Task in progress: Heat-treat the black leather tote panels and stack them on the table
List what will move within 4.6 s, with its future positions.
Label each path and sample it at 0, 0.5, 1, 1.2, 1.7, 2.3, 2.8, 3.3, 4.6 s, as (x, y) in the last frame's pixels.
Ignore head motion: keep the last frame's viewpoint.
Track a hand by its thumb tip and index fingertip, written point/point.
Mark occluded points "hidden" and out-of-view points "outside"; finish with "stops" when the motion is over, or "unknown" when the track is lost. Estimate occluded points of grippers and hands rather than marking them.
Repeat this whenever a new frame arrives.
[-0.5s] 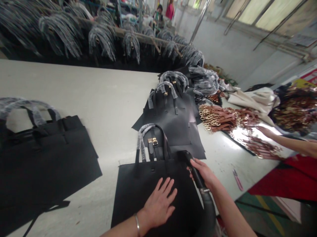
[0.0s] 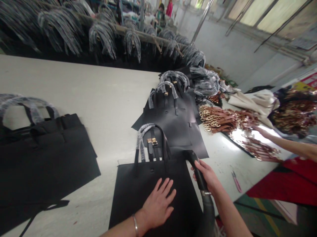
black hot-air nozzle with hose: (198, 171) (182, 188) (169, 190) (166, 186) (159, 175) (157, 179) (161, 188) (158, 190) (158, 191)
left hand: (174, 209)/(178, 191) (178, 212)/(179, 192) (179, 212)/(180, 196) (178, 212)/(179, 195) (178, 210)/(181, 197) (166, 205)/(171, 199) (141, 174)/(139, 177) (141, 172)/(139, 175) (145, 168)/(142, 171)
right hand: (194, 162)/(194, 163) (176, 179)/(174, 173) (165, 188)/(162, 178) (162, 184)/(160, 174) (155, 177)/(157, 165) (152, 181)/(155, 170) (158, 194)/(162, 180) (156, 197)/(160, 181) (155, 198)/(160, 181)

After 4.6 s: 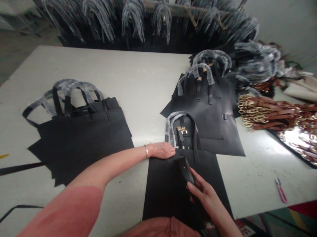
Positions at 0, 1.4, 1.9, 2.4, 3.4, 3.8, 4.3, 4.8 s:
black hot-air nozzle with hose: (187, 176) (177, 170) (160, 159) (163, 151) (192, 165) (197, 167) (190, 176) (195, 175)
black leather tote panel with handle and buckle: (180, 188) (180, 188) (180, 188) (180, 188) (179, 178) (182, 174) (180, 187) (181, 191)
left hand: (173, 153)/(170, 155) (164, 172)/(166, 171) (164, 176)/(167, 174) (162, 174)/(167, 170) (184, 135)/(184, 129) (175, 130)/(179, 130) (173, 162)/(174, 162) (178, 168)/(178, 165)
right hand: (187, 182)/(188, 168) (174, 169)/(174, 161) (154, 157)/(154, 151) (157, 148)/(162, 141) (192, 168)/(193, 159) (198, 171)/(196, 161) (194, 180)/(186, 166) (201, 178)/(194, 166)

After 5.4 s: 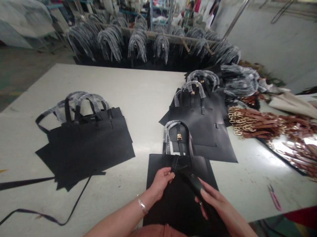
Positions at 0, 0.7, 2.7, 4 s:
black hot-air nozzle with hose: (196, 185) (189, 175) (215, 219) (189, 188)
black leather tote panel with handle and buckle: (179, 193) (179, 193) (160, 182) (160, 181)
left hand: (177, 175)/(177, 173) (174, 183)/(177, 179) (182, 193)/(186, 182) (177, 190)/(175, 181)
right hand: (201, 187)/(196, 178) (190, 179)/(189, 169) (218, 220)/(211, 207) (191, 190)/(186, 178)

